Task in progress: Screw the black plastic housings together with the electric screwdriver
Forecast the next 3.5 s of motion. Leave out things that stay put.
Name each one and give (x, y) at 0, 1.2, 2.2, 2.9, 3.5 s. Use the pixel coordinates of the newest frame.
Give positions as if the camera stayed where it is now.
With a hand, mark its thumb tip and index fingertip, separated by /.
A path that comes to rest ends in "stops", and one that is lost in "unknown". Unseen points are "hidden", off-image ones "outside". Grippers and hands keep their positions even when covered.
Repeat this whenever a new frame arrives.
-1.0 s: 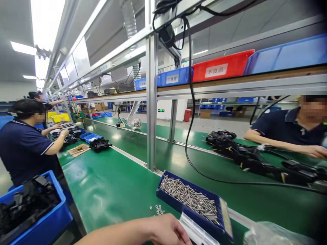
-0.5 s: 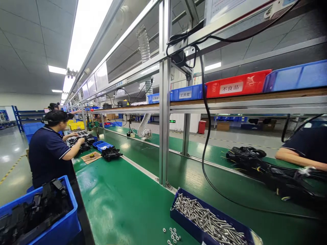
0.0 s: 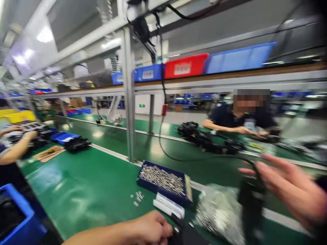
black electric screwdriver: (252, 208) (221, 204) (196, 199) (200, 202) (198, 198)
left hand: (182, 235)/(167, 237) outside/(175, 236) (191, 244)/(175, 237) outside/(179, 237) outside/(178, 237)
right hand: (257, 161)/(247, 160) (208, 187)/(214, 188) (175, 197)/(180, 185) (172, 193)/(181, 192) (173, 192)/(182, 190)

